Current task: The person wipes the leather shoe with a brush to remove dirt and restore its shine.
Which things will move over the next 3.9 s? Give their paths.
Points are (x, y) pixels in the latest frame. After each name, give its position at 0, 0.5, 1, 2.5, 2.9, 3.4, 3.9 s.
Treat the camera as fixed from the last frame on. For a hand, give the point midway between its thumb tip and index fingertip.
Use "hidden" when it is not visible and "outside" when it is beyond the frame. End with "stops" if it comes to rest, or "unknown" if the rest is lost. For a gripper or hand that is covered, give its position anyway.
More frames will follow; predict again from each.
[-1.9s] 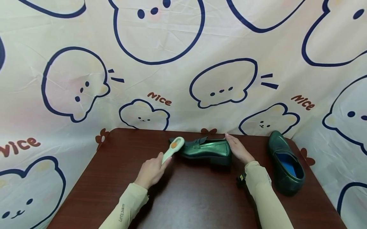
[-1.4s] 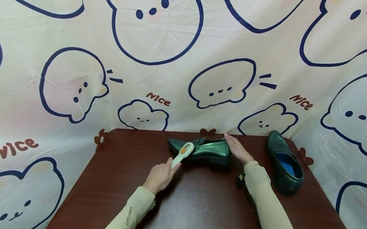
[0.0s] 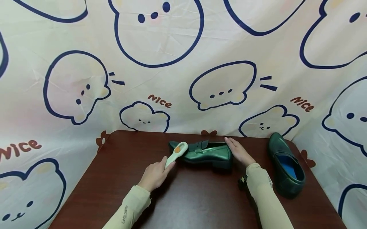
pale green brush with orange button: (175, 154) (166, 151) (157, 146) (165, 150) (168, 150) (158, 144) (167, 144)
left hand: (167, 165) (158, 162) (150, 157) (156, 158) (159, 160) (151, 153) (158, 154)

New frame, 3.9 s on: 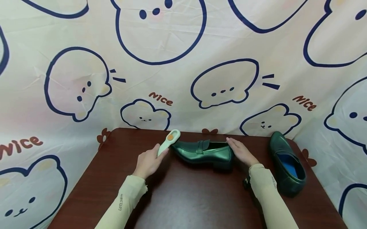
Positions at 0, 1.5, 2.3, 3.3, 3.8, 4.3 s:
pale green brush with orange button: (168, 142) (185, 151) (187, 152) (166, 147) (182, 147) (184, 150)
green leather loafer: (204, 154) (201, 148) stops
left hand: (159, 152) (179, 160) (185, 161) (161, 154) (178, 156) (180, 157)

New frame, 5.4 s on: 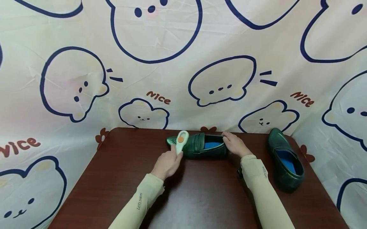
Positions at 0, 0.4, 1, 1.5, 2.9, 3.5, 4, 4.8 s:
pale green brush with orange button: (180, 144) (187, 146) (176, 146) (158, 141) (162, 140) (188, 142) (173, 142) (187, 138)
left hand: (175, 151) (182, 152) (170, 152) (155, 146) (158, 145) (183, 147) (169, 147) (183, 144)

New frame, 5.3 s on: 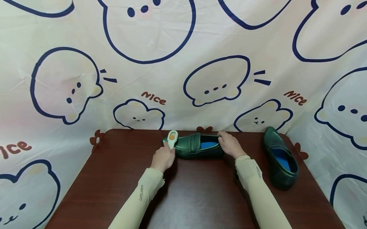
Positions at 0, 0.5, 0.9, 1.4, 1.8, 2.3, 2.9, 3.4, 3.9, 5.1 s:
pale green brush with orange button: (171, 141) (152, 140) (158, 138) (161, 137) (172, 142) (173, 143) (171, 144) (171, 143) (173, 143) (192, 141)
green leather loafer: (194, 146) (194, 146) (195, 145) (197, 137) (198, 141) (198, 141) (198, 140) (197, 141) (198, 140) (191, 137)
left hand: (167, 146) (149, 146) (154, 144) (158, 145) (168, 150) (170, 152) (168, 153) (168, 153) (169, 153) (190, 151)
right hand: (214, 136) (215, 136) (216, 139) (219, 133) (222, 140) (222, 142) (222, 141) (223, 143) (223, 142) (217, 133)

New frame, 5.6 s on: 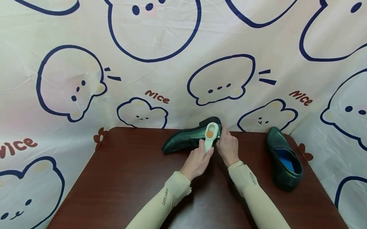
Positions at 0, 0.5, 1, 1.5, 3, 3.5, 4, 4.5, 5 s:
pale green brush with orange button: (209, 139) (189, 140) (198, 138) (212, 136) (215, 136) (210, 132) (188, 136) (205, 132) (205, 133)
left hand: (206, 148) (187, 149) (195, 148) (209, 146) (211, 146) (207, 143) (187, 144) (201, 142) (202, 143)

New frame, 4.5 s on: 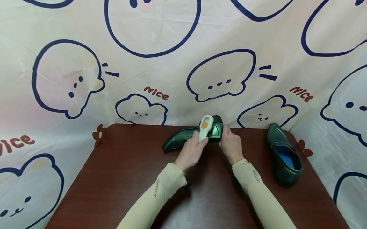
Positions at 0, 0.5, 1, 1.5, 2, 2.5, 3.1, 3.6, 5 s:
pale green brush with orange button: (204, 129) (204, 130) (191, 134) (207, 136) (190, 135) (191, 133) (198, 131) (179, 136) (193, 139)
left hand: (200, 139) (201, 140) (189, 143) (204, 145) (188, 145) (188, 143) (195, 141) (177, 144) (189, 149)

